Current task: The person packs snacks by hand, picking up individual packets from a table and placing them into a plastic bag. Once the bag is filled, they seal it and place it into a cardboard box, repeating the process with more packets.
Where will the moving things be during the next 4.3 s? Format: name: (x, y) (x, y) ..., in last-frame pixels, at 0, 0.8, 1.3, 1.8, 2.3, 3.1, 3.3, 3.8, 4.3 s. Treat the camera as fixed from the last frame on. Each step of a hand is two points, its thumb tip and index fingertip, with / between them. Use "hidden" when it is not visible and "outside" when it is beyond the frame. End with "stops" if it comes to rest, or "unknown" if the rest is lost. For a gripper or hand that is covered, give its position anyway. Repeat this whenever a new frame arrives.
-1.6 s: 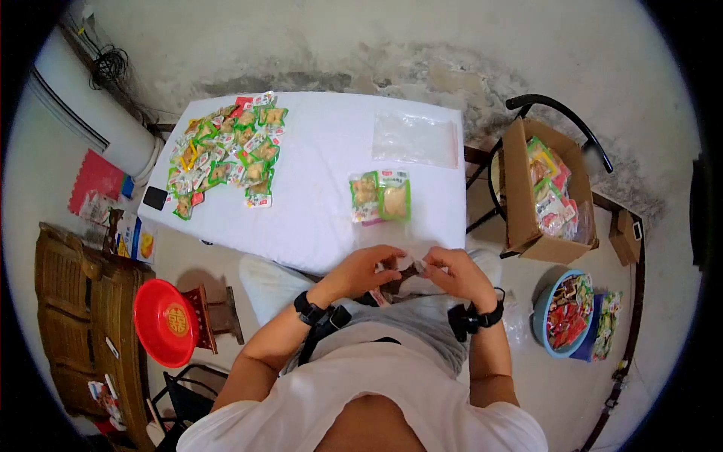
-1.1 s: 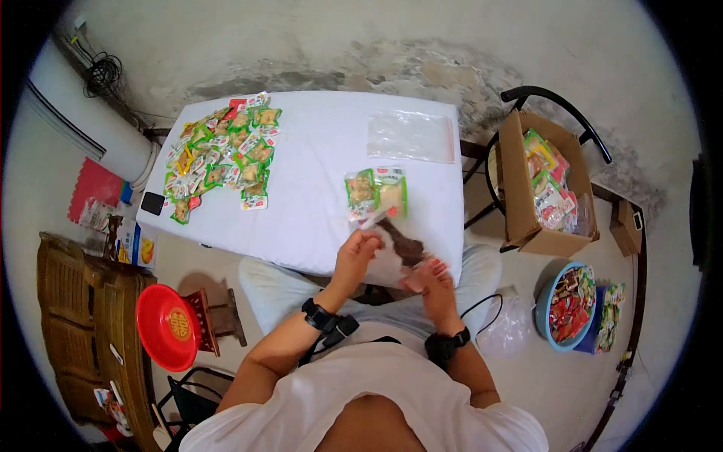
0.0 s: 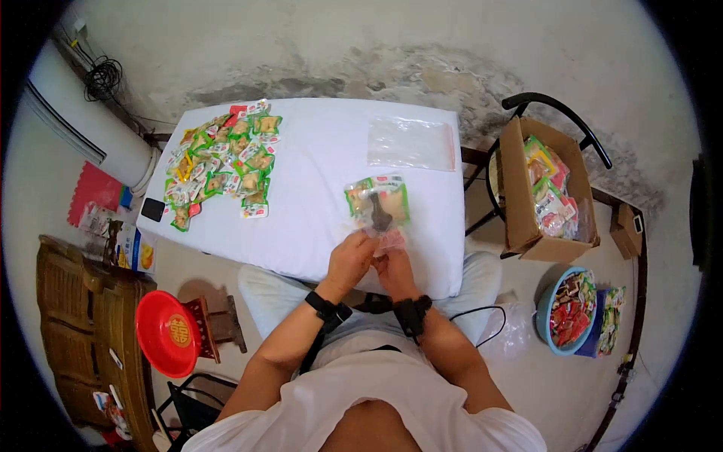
clear zip bag: (380, 220) (378, 222) (379, 222) (371, 209) (373, 235) (366, 237) (366, 237) (357, 235) (356, 234)
brown drumstick snack packet: (382, 218) (378, 211) (379, 211) (372, 214) (372, 249) hidden hidden hidden hidden
left hand: (371, 247)/(376, 239) (368, 258)/(371, 242) (354, 263)/(362, 247) (328, 200)/(328, 193) (327, 213)/(326, 209) stops
right hand: (389, 239)/(383, 230) (387, 239)/(380, 240) (413, 256)/(409, 242) (415, 188)/(414, 185) (417, 207)/(419, 207) (348, 217)/(355, 210) stops

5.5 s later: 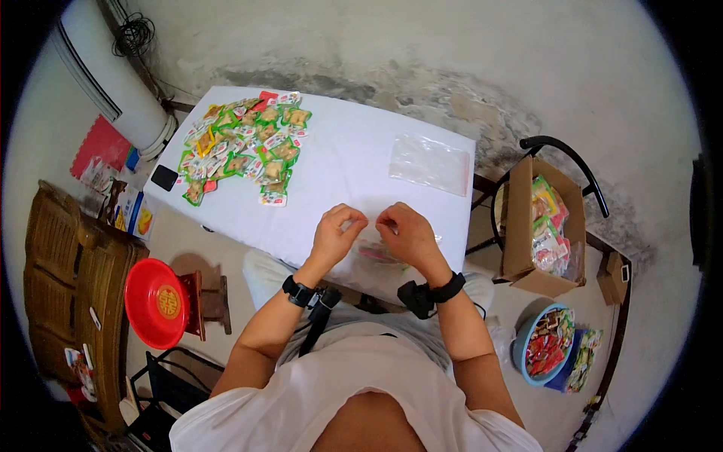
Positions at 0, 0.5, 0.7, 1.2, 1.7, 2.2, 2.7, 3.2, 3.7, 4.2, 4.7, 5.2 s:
clear zip bag: (380, 243) (380, 242) (380, 243) (383, 245) (389, 240) (398, 242) (398, 246) (392, 243) (420, 252) (592, 190) (567, 211) (567, 213)
left hand: (363, 219)/(361, 218) (367, 221)/(366, 218) (369, 223)/(367, 220) (369, 226)/(369, 224) (378, 223)/(378, 222) (392, 224)/(390, 223) (402, 229)/(405, 224) (361, 219)/(360, 217) (372, 223)/(373, 220) (374, 229)/(376, 227) (394, 251)/(394, 248) (384, 256)/(383, 255)
right hand: (379, 224)/(384, 222) (381, 225)/(386, 224) (383, 224)/(387, 223) (393, 228)/(395, 228) (400, 228)/(402, 227) (415, 229)/(418, 227) (423, 230)/(425, 229) (424, 236)/(424, 232) (432, 235)/(433, 235) (609, 175)/(607, 172) (561, 238)/(564, 240) (564, 238)/(565, 239)

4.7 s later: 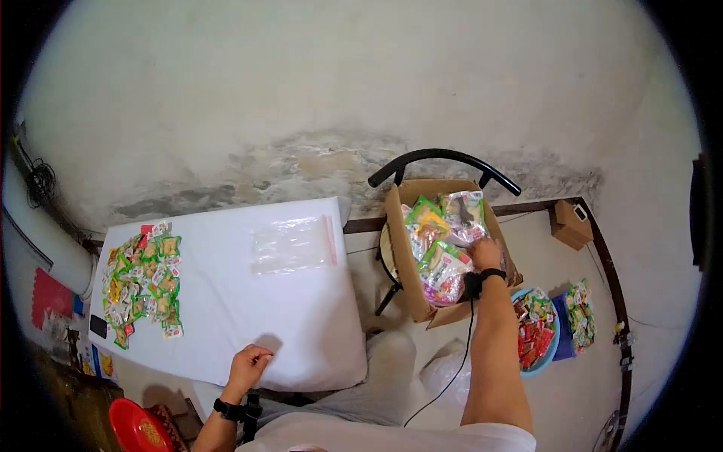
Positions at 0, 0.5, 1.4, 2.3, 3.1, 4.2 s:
clear zip bag: hidden hidden (288, 240) (287, 247) (291, 250) (240, 329)
left hand: (268, 354)/(268, 351) (265, 359)/(265, 358) (212, 363)/(213, 361) (243, 353)/(247, 349) (249, 358)/(252, 354) (221, 348)/(234, 341)
right hand: (472, 247)/(476, 246) (476, 245)/(478, 244) (313, 268)/(313, 257) (289, 267)/(290, 258) (285, 256)/(288, 256) (246, 303)/(247, 309)

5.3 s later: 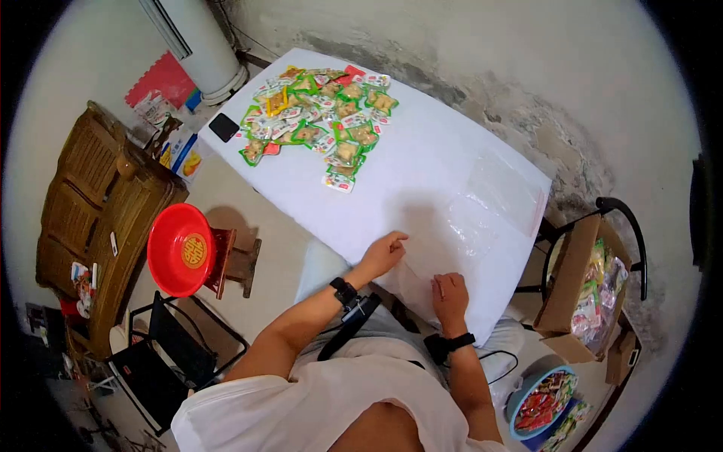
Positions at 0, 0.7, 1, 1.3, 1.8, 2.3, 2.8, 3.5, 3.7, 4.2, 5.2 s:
clear zip bag: (446, 243) (445, 248) (448, 244) (446, 252) (451, 254) (458, 254) (440, 242) (453, 250) (471, 252) (472, 246) (464, 258)
green snack packet: (346, 151) (344, 144) (346, 178) (357, 231) (368, 250) (401, 278) (412, 269) (461, 257) (483, 266) (482, 237) (481, 271)
left hand: (404, 251)/(405, 237) (336, 164)/(344, 152) (326, 176)/(327, 163) (347, 229)/(338, 217) (356, 248)/(359, 243) (393, 274)/(397, 269) (404, 269)/(410, 263) (447, 272)/(455, 261) (467, 267)/(473, 264) (461, 254)/(464, 250) (468, 272)/(476, 260)

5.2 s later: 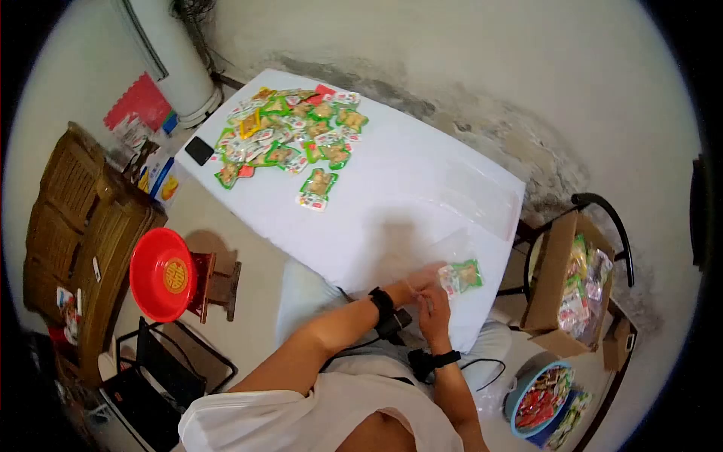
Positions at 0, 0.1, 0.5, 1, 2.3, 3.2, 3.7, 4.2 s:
clear zip bag: (441, 267) (438, 266) (423, 250) (422, 257) (434, 257) (438, 257) (432, 253) (419, 249)
green snack packet: (460, 278) (461, 275) (448, 247) (440, 246) stops
green snack packet: (317, 188) (317, 188) (317, 188) (317, 188) (387, 288) (432, 239) (419, 232) (414, 226)
left hand: (446, 280)/(454, 267) (450, 272)/(459, 264) (433, 264)/(437, 253) (322, 225)/(314, 215) (376, 283)/(383, 276) (421, 244)/(426, 232) (418, 246)/(415, 230) (410, 252)/(412, 244)
right hand: (419, 295)/(422, 292) (419, 293)/(422, 289) (411, 279)/(412, 276) (404, 288)/(406, 285) (415, 285)/(415, 281) (410, 289)/(411, 287) (413, 288)/(414, 285) (419, 284)/(420, 280)

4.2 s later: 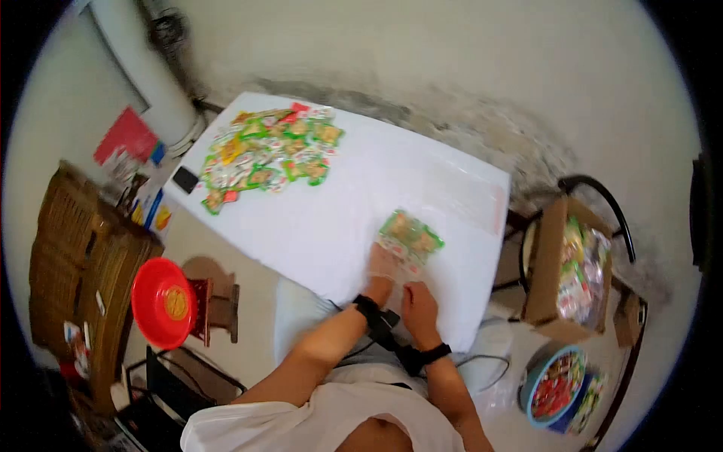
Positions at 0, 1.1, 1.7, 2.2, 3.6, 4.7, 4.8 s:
red snack packet: (229, 196) (229, 196) (252, 202) (314, 196) (398, 325) (397, 243) (396, 241)
green snack packet: hidden (207, 200) (231, 204) (316, 212) stops
left hand: (395, 258)/(397, 250) (231, 219)/(229, 207) (253, 226)/(253, 211) (303, 211)/(305, 194) (379, 277)/(380, 274) (384, 294)/(390, 290) (381, 292)/(388, 288)
right hand: (405, 289)/(406, 285) (400, 287)/(398, 276) (399, 287)/(398, 275) (402, 291)/(403, 283) (405, 336)/(400, 334) (382, 271)/(389, 262) (381, 271)/(386, 262)

